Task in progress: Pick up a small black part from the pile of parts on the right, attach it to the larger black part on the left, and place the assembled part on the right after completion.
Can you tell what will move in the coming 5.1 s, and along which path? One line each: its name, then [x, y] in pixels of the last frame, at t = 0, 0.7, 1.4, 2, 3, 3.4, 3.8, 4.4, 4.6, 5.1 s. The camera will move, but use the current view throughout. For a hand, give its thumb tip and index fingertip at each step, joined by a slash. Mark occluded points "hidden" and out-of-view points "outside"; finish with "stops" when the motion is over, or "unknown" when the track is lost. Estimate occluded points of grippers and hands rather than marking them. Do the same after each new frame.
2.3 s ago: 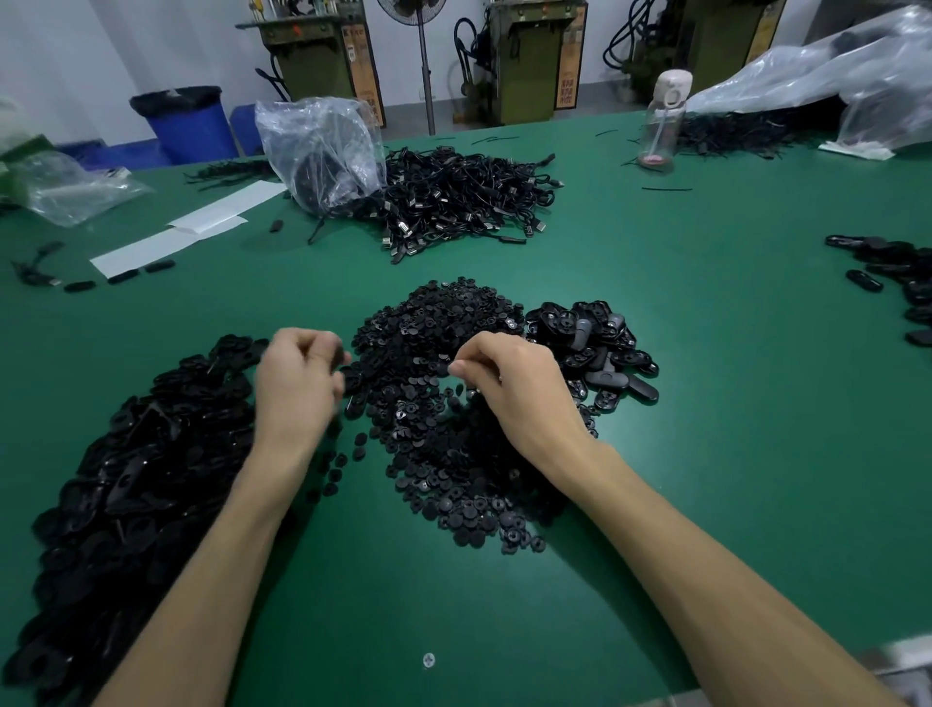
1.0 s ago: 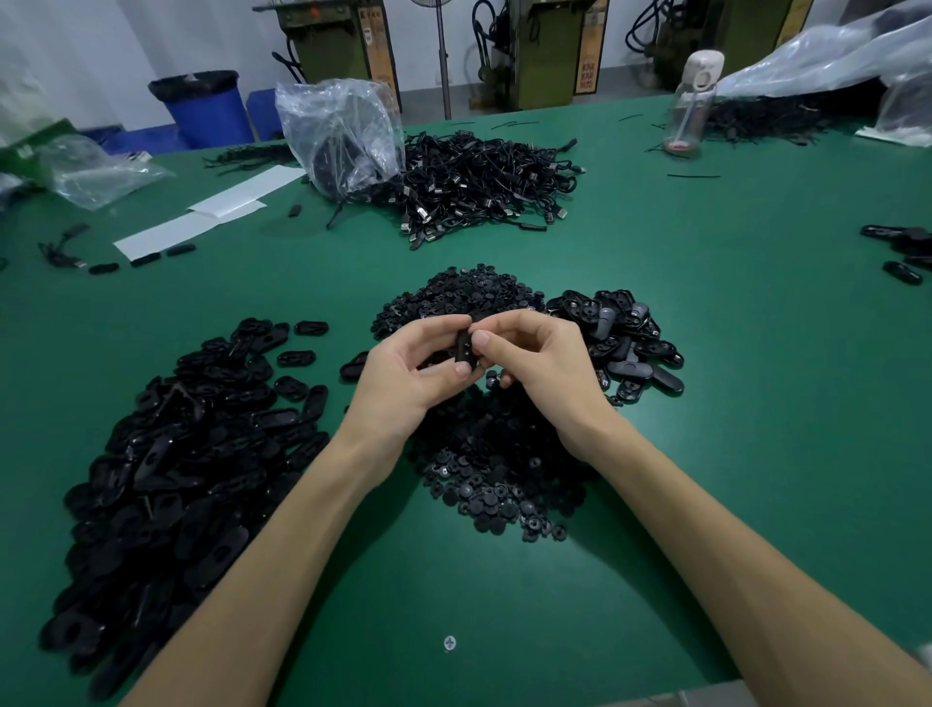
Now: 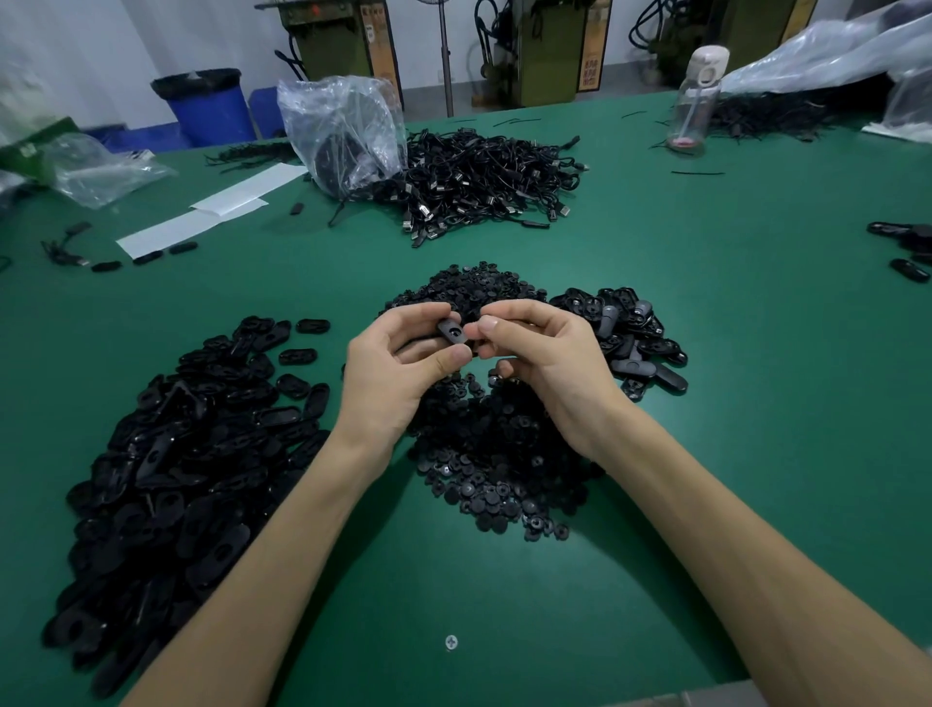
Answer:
black oval plastic shell: [451, 332] [450, 341] [456, 340] [459, 343] [460, 340] [462, 327] [458, 348] stops
left hand: [472, 355]/[447, 312] [462, 354]/[448, 318] [460, 353]/[459, 314] [464, 355]/[468, 316] [454, 346]/[448, 319] [463, 345]/[454, 317] [457, 358]/[465, 334] [455, 355]/[472, 333] [457, 358]/[477, 327] [454, 362]/[479, 341]
right hand: [486, 327]/[484, 319] [478, 336]/[481, 332] [479, 339]/[480, 338] [481, 343]/[479, 343] [477, 347]/[458, 321] [477, 324]/[465, 311] [470, 338]/[471, 340] [472, 338]/[475, 349] [471, 341]/[476, 352] [464, 351]/[474, 358]

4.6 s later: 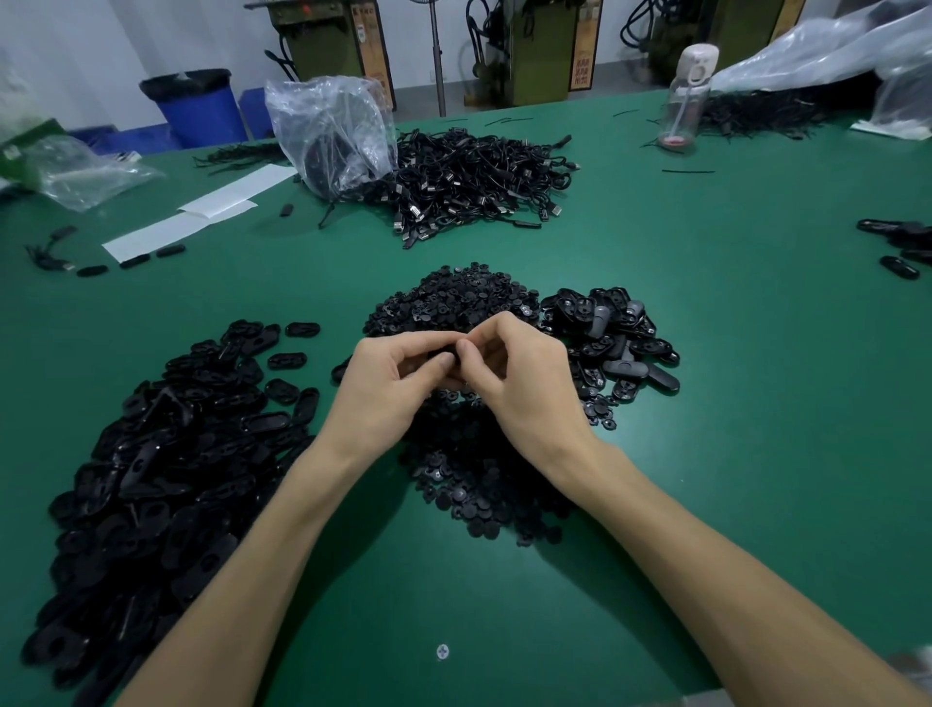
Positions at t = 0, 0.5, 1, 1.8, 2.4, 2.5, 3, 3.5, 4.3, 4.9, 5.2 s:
black oval plastic shell: [450, 353] [444, 358] [450, 354] [565, 315] stops
black oval plastic shell: hidden hidden hidden hidden [454, 336] [445, 334] [433, 333] [437, 340] [433, 333] [453, 340] [458, 345]
small round black button: hidden hidden hidden hidden [463, 376] [467, 352] [465, 329] [478, 318] [462, 335] [466, 342] [465, 345]
left hand: [447, 361]/[467, 330] [445, 365]/[469, 344] [445, 358]/[458, 332] [283, 366]/[286, 355] [450, 345]/[448, 343] [443, 341]/[441, 341] [429, 347]/[431, 312] [424, 332]/[414, 335] [416, 328]/[420, 339] [441, 337]/[432, 350] [455, 345]/[444, 358]
right hand: [461, 344]/[466, 354] [455, 354]/[465, 361] [463, 342]/[464, 352] [559, 316]/[564, 304] [458, 372]/[470, 372] [467, 348]/[477, 356] [473, 333]/[455, 325] [486, 324]/[470, 322] [471, 343]/[463, 324] [465, 348]/[473, 330] [467, 351]/[474, 340]

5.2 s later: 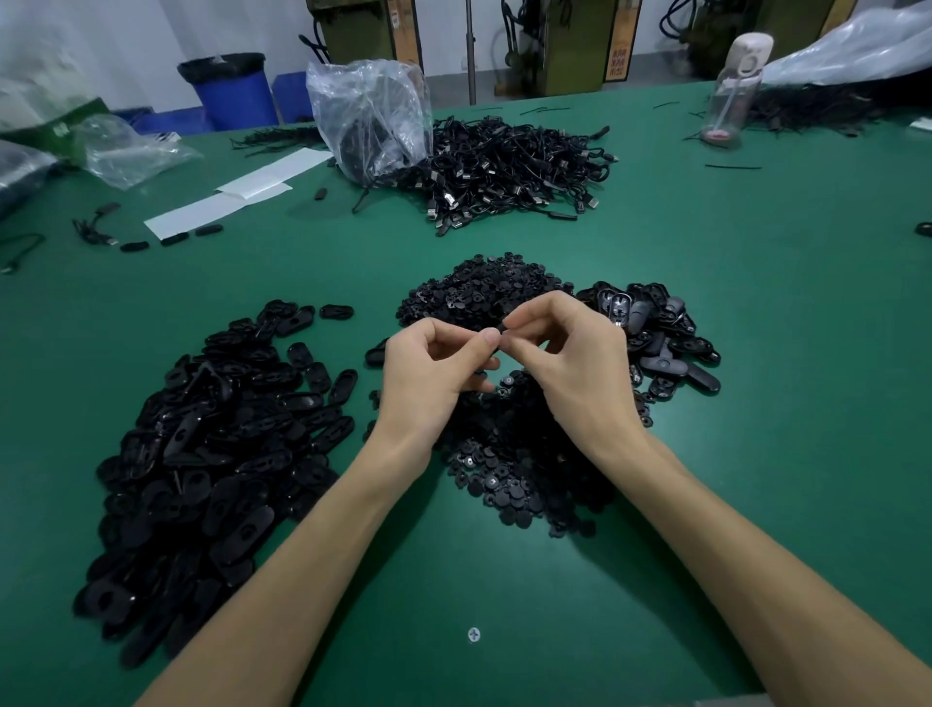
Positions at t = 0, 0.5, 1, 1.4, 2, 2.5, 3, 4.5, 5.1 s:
black oval plastic shell: [495, 334] [495, 332] [475, 314] [491, 331] [493, 331] [512, 319] hidden hidden hidden
left hand: [492, 333]/[479, 346] [491, 338]/[480, 337] [462, 329]/[458, 318] [488, 347]/[493, 337] [490, 350]/[495, 327] [473, 331]/[480, 313] [272, 372]/[279, 377] [479, 344]/[467, 305] [490, 340]/[469, 303]
right hand: [504, 340]/[512, 329] [510, 332]/[509, 323] [496, 341]/[489, 285] [501, 326]/[498, 326] [502, 330]/[506, 332] [527, 309]/[530, 306] [513, 338]/[521, 322] [503, 336]/[490, 317] [514, 326]/[511, 316]

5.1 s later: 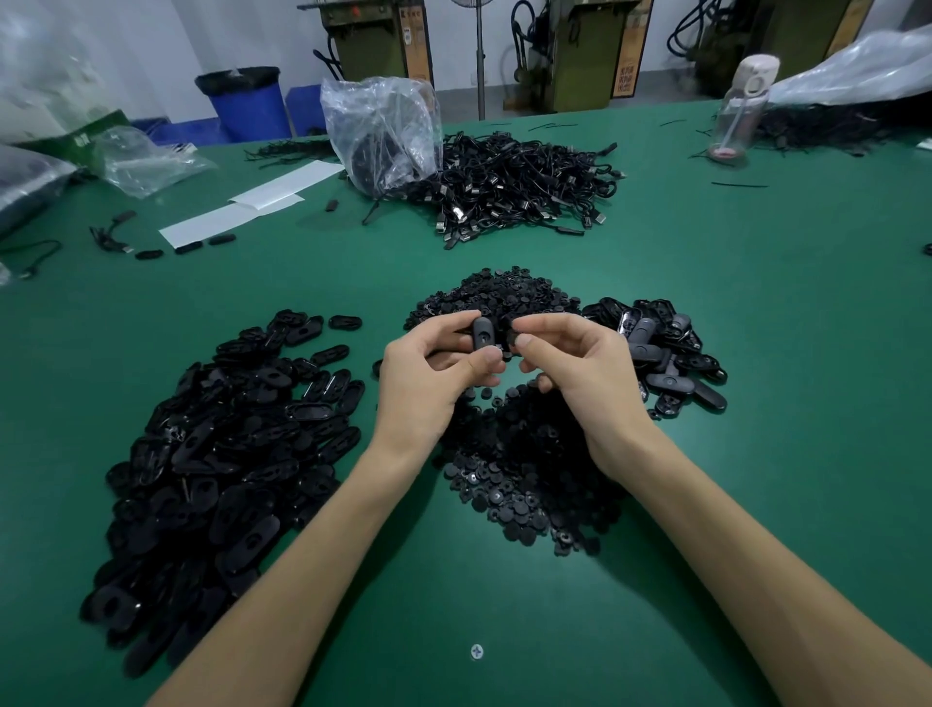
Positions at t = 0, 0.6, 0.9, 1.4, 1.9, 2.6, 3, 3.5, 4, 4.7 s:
black oval plastic shell: [484, 334] [480, 347] [481, 341] [497, 349] [499, 353] [493, 353] [507, 343] [509, 344] hidden hidden
left hand: [496, 354]/[476, 317] [478, 341]/[458, 336] [472, 335]/[471, 341] [495, 349]/[487, 353] [486, 352]/[489, 339] [489, 370]/[499, 349] [503, 357]/[503, 335] [501, 352]/[503, 334] [276, 386]/[267, 368] [374, 357]/[353, 339]
right hand: [521, 341]/[518, 331] [512, 347]/[507, 343] [517, 341]/[512, 337] [515, 345]/[508, 341] [513, 357]/[486, 336] [503, 353]/[505, 358] [518, 339]/[517, 343] [522, 334]/[524, 338] [564, 328]/[582, 302] [473, 398]/[477, 391]

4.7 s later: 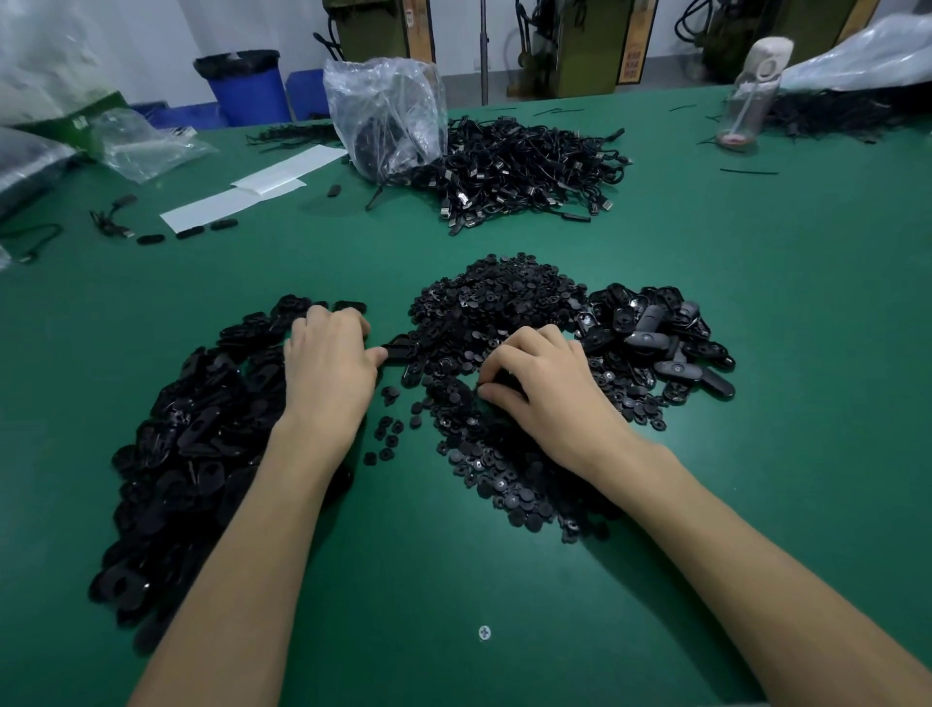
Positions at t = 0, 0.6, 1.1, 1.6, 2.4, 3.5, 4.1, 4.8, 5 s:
black oval plastic shell: hidden hidden hidden [365, 299] [479, 315] [466, 351] [497, 330] [502, 340] [506, 339]
small round black button: hidden [491, 374] [496, 372] [495, 369] [509, 321] [499, 338] [514, 336] stops
left hand: [379, 343]/[358, 324] [346, 339]/[334, 319] [357, 323]/[347, 310] [367, 297]/[364, 295] [482, 322]/[474, 314] [473, 317]/[474, 320] [490, 344]/[493, 317] [497, 341]/[495, 324] [497, 341]/[499, 326]
right hand: [479, 383]/[483, 377] [494, 373]/[495, 373] [499, 371]/[499, 370] [497, 371]/[495, 370] [519, 322]/[513, 326] [505, 338]/[502, 345] [523, 333]/[521, 342] [512, 337]/[514, 343] [515, 334]/[520, 341]

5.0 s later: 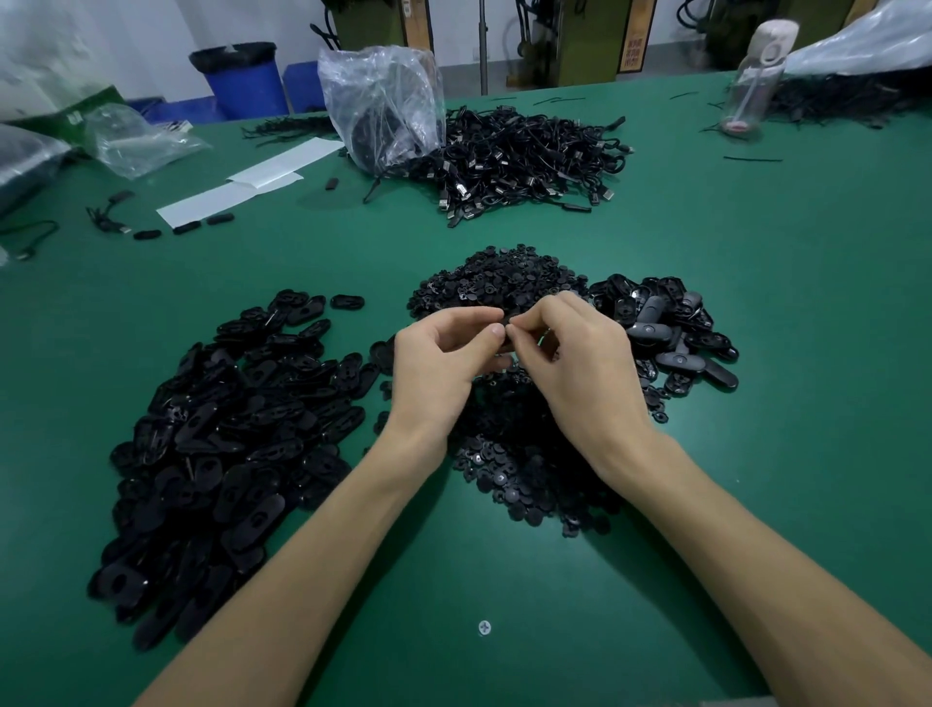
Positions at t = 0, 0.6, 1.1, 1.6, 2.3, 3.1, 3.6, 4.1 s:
black oval plastic shell: [505, 332] [519, 330] [504, 337] [516, 333] [630, 299] hidden hidden hidden
black oval plastic shell: hidden hidden hidden hidden hidden [408, 303] [480, 316] [478, 313]
small round black button: hidden hidden hidden hidden hidden [494, 369] [521, 324] [515, 329]
left hand: [496, 335]/[498, 319] [512, 340]/[510, 325] [506, 354]/[510, 337] [509, 346]/[512, 327] [310, 360]/[301, 334] [419, 312]/[412, 292] [486, 324]/[480, 321] [476, 326]/[478, 308]
right hand: [514, 326]/[519, 334] [524, 309]/[515, 305] [512, 325]/[513, 329] [519, 317]/[522, 322] [640, 293]/[638, 289] [492, 367]/[495, 357] [530, 325]/[522, 323] [525, 326]/[505, 326]

